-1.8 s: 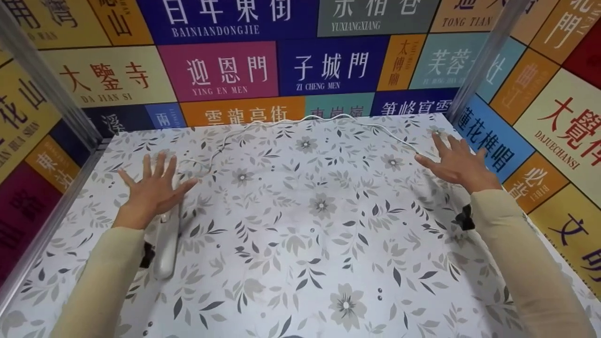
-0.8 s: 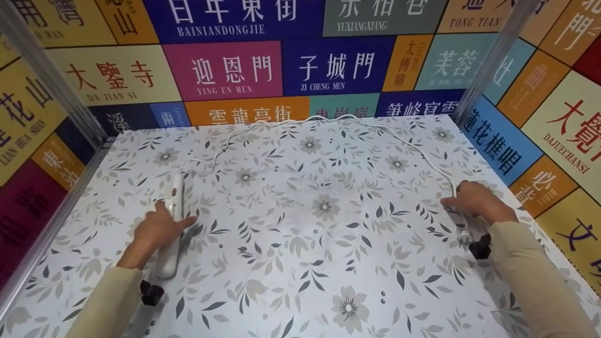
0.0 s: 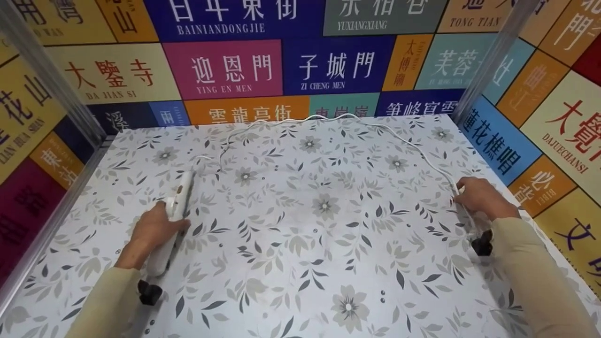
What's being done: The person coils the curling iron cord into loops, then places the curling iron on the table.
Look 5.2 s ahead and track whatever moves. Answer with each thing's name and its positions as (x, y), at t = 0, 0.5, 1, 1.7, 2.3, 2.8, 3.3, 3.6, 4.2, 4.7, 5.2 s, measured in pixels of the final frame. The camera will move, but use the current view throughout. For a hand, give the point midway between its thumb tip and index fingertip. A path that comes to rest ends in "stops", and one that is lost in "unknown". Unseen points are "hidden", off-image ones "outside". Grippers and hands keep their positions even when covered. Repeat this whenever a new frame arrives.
white curling iron with cord: (172, 220) (177, 201) (194, 175) (229, 159) (254, 165) (271, 171) (273, 174) (277, 184) (286, 198) (283, 189) (274, 177)
left hand: (184, 210) (190, 194) (206, 169) (237, 156) (266, 162) (282, 169) (283, 174) (287, 184) (294, 201) (290, 192) (283, 179)
right hand: (461, 190) (475, 184) (461, 178) (391, 163) (347, 158) (334, 171) (337, 184) (332, 175) (340, 176) (340, 165) (334, 172)

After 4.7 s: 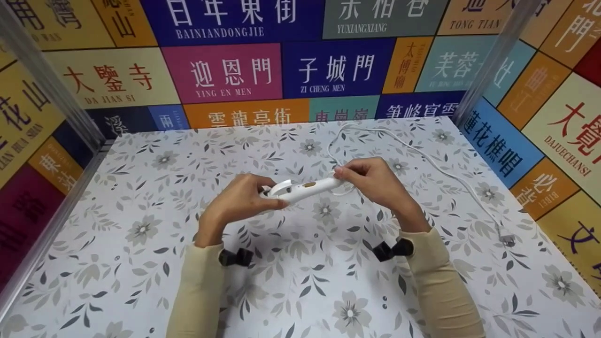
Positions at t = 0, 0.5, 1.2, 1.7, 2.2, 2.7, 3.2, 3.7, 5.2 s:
white curling iron with cord: (284, 194) (274, 182) (277, 183) (279, 184) (286, 197) (287, 200) (287, 200) (283, 192) (280, 181)
left hand: (290, 197) (283, 184) (287, 183) (289, 187) (295, 201) (295, 205) (294, 206) (291, 197) (290, 180)
right hand: (341, 170) (334, 177) (341, 194) (344, 186) (349, 179) (347, 169) (343, 171) (340, 170) (331, 181)

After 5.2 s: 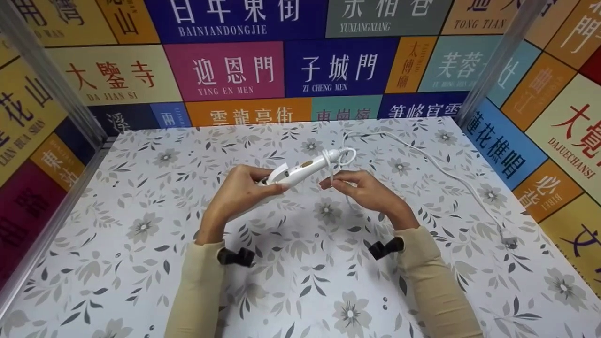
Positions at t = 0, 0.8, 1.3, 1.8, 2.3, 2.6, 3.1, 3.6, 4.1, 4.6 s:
white curling iron with cord: (281, 180) (285, 186) (289, 195) (292, 201) (291, 196) (287, 189) (283, 179) (284, 179) (286, 184) (292, 195)
left hand: (291, 180) (294, 185) (297, 194) (299, 204) (298, 199) (296, 191) (293, 179) (294, 177) (296, 182) (302, 194)
right hand: (333, 180) (339, 180) (346, 172) (346, 172) (343, 169) (339, 168) (338, 174) (335, 185) (346, 181) (351, 172)

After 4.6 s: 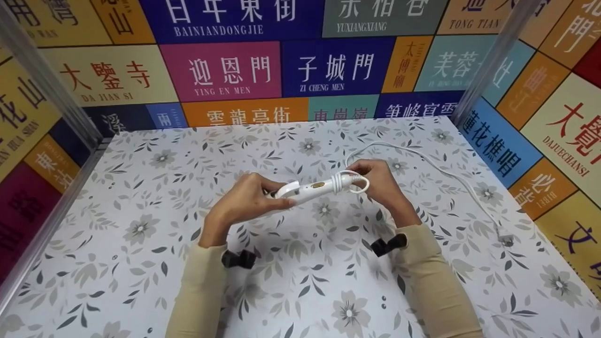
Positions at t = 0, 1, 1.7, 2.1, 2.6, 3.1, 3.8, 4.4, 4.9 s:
white curling iron with cord: (290, 195) (295, 198) (292, 177) (290, 172) (292, 174) (296, 179) (301, 199) (300, 196) (295, 182)
left hand: (300, 194) (305, 196) (301, 170) (299, 165) (302, 169) (304, 174) (310, 198) (308, 194) (301, 176)
right hand: (348, 172) (344, 171) (340, 169) (336, 177) (341, 175) (347, 170) (354, 174) (349, 172) (344, 169)

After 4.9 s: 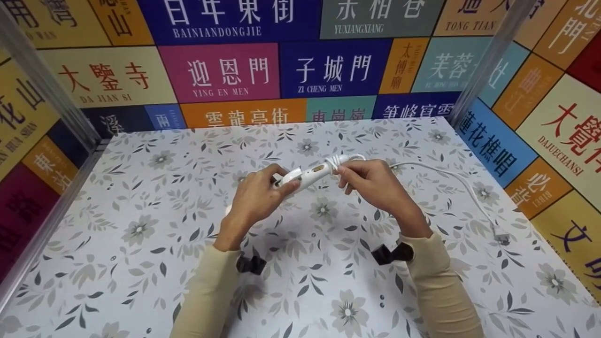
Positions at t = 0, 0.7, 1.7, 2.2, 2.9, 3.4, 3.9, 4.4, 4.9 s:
white curling iron with cord: (293, 182) (287, 175) (293, 187) (297, 201) (294, 193) (290, 184) (287, 179) stops
left hand: (299, 176) (293, 168) (301, 184) (301, 200) (298, 189) (295, 178) (292, 173) stops
right hand: (342, 169) (336, 178) (353, 176) (343, 179) (336, 172) (334, 171) (329, 168) (326, 178) (331, 185)

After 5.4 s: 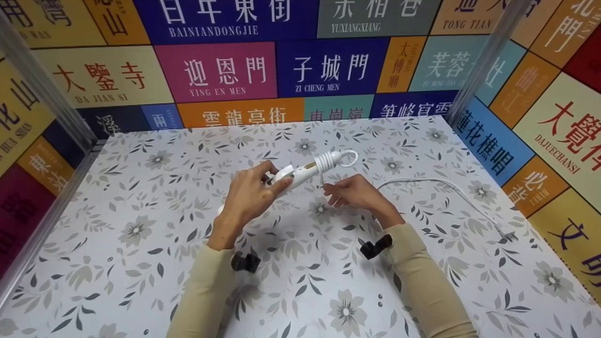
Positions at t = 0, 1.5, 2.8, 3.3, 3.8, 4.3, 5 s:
white curling iron with cord: (285, 180) (298, 200) (289, 190) (279, 178) stops
left hand: (291, 175) (304, 197) (294, 188) (286, 173) (285, 170) (288, 171) (290, 175)
right hand: (331, 187) (348, 170) (335, 165) (324, 166) (321, 172) (320, 177) (328, 180)

